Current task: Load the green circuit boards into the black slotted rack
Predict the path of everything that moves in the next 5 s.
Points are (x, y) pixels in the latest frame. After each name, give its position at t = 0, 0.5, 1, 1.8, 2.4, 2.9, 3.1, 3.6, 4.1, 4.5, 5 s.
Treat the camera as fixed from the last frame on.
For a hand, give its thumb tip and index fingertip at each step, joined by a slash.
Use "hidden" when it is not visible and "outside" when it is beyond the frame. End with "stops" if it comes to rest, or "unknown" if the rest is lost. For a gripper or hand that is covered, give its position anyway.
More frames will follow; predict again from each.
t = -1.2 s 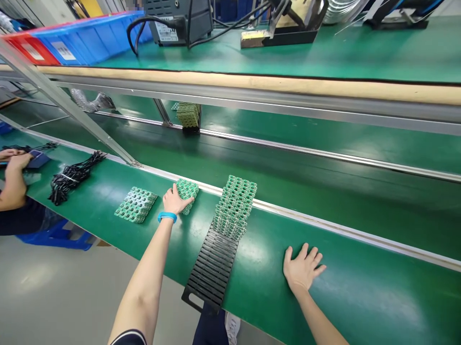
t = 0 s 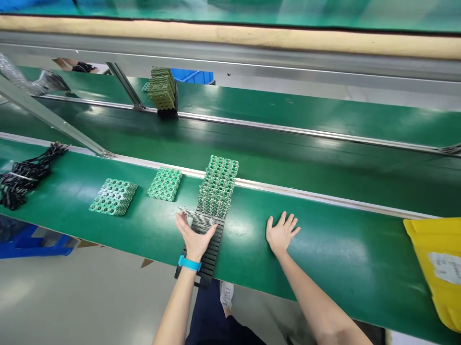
green circuit board: (197, 218) (210, 215) (211, 210) (211, 210) hidden hidden hidden hidden hidden hidden hidden
green circuit board: (165, 183) (165, 183) (165, 183) (151, 184) (210, 223) (212, 217) (210, 216) (210, 216) (210, 216) hidden hidden
green circuit board: hidden hidden hidden (166, 184) (166, 184) (166, 184) (166, 184) (170, 184) (186, 231) (206, 225) (207, 223)
left hand: (213, 222)/(173, 212) (223, 219)/(188, 210) (204, 209)/(170, 200) (175, 188)/(129, 178) (224, 224)/(188, 215) (227, 223)/(191, 213) (201, 214)/(164, 208) (179, 185)/(158, 172) (208, 232)/(159, 227) (222, 227)/(183, 222) (222, 226)/(184, 219)

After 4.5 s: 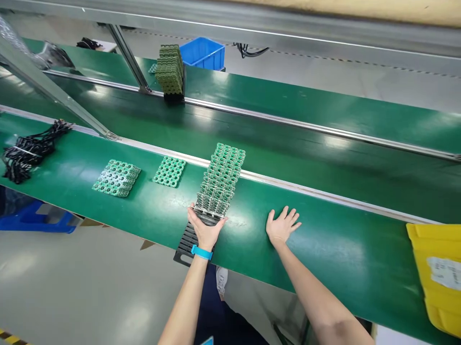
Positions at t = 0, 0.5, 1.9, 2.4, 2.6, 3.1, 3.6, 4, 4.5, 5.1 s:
green circuit board: (169, 171) (169, 171) (169, 171) (169, 171) (169, 171) (169, 171) (171, 170) (181, 214) (183, 219) (179, 224)
left hand: (224, 216)/(186, 207) (224, 215)/(186, 205) (222, 219)/(189, 207) (221, 219)/(188, 207) (222, 217)/(191, 205) (177, 172)/(157, 163) (179, 170)/(157, 153) (197, 218)/(157, 206) (198, 223)/(161, 212) (197, 227)/(153, 217)

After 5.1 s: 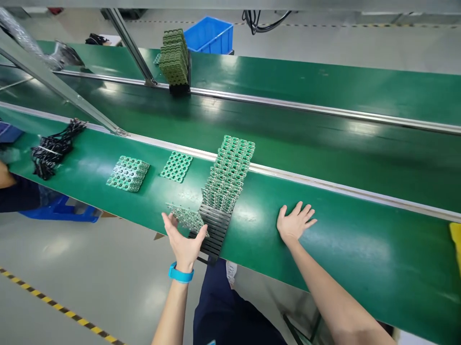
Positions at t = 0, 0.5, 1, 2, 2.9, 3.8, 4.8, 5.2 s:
green circuit board: (187, 218) (213, 209) (215, 209) (219, 205) hidden hidden hidden hidden
green circuit board: (176, 167) (176, 167) (176, 167) (178, 166) (216, 212) (215, 211) (217, 207) (217, 207)
green circuit board: (128, 172) (128, 172) (128, 172) (128, 172) (128, 172) (128, 172) (139, 172) (136, 167)
left hand: (204, 223)/(162, 212) (229, 215)/(192, 203) (231, 214)/(195, 202) (187, 171)/(167, 155) (232, 217)/(195, 210) (231, 215)/(196, 205) (144, 175)/(123, 160) (142, 175)/(118, 155)

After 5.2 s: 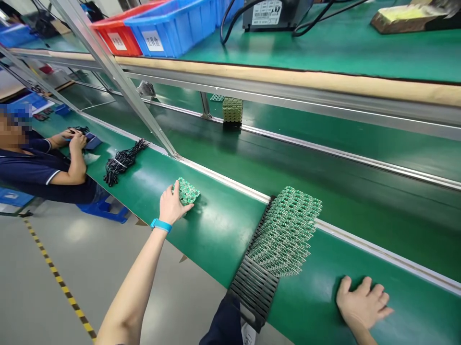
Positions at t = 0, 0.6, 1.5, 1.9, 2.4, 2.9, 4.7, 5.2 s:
green circuit board: (185, 192) (242, 267) (255, 257) (259, 259) (259, 259) hidden hidden hidden
green circuit board: hidden (185, 201) (185, 201) (185, 201) (184, 195) (256, 280) (260, 268) (260, 268)
green circuit board: hidden hidden hidden hidden hidden (192, 210) (186, 196) (219, 265)
left hand: (192, 203)/(176, 180) (269, 288)/(226, 262) (282, 278)/(247, 255) (202, 208)/(180, 197) (189, 199)/(170, 183) (271, 290)/(230, 266) (192, 198)/(173, 185) (235, 265)/(191, 239)

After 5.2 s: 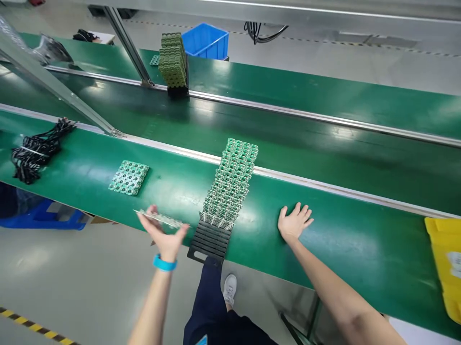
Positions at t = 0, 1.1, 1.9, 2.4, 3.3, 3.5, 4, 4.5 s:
green circuit board: (161, 219) (214, 226) (216, 223) (216, 223) hidden hidden hidden hidden
green circuit board: (129, 177) (129, 177) (136, 174) (160, 190) (215, 227) (214, 228) (222, 229) (222, 229)
left hand: (187, 220)/(135, 207) (232, 229)/(192, 220) (144, 175)/(121, 163) unknown

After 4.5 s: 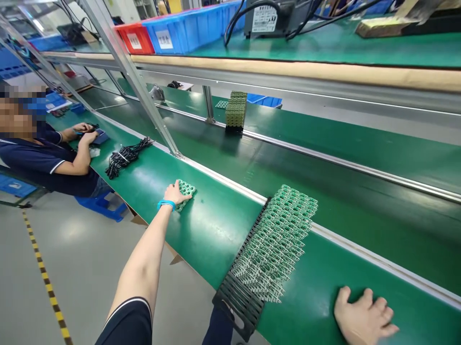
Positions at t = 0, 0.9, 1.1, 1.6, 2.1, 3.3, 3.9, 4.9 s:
green circuit board: (184, 192) (246, 312) (251, 303) (251, 294) (253, 295) (253, 295) hidden hidden
green circuit board: hidden (182, 199) (182, 199) (182, 199) (182, 199) (211, 293) (248, 290) (256, 291)
left hand: (192, 195)/(178, 180) (262, 317)/(222, 295) (266, 311)/(228, 289) (265, 303)/(229, 281) (212, 257)/(189, 240) (231, 304)/(186, 277) (266, 313)/(226, 286) (195, 203)/(181, 192)

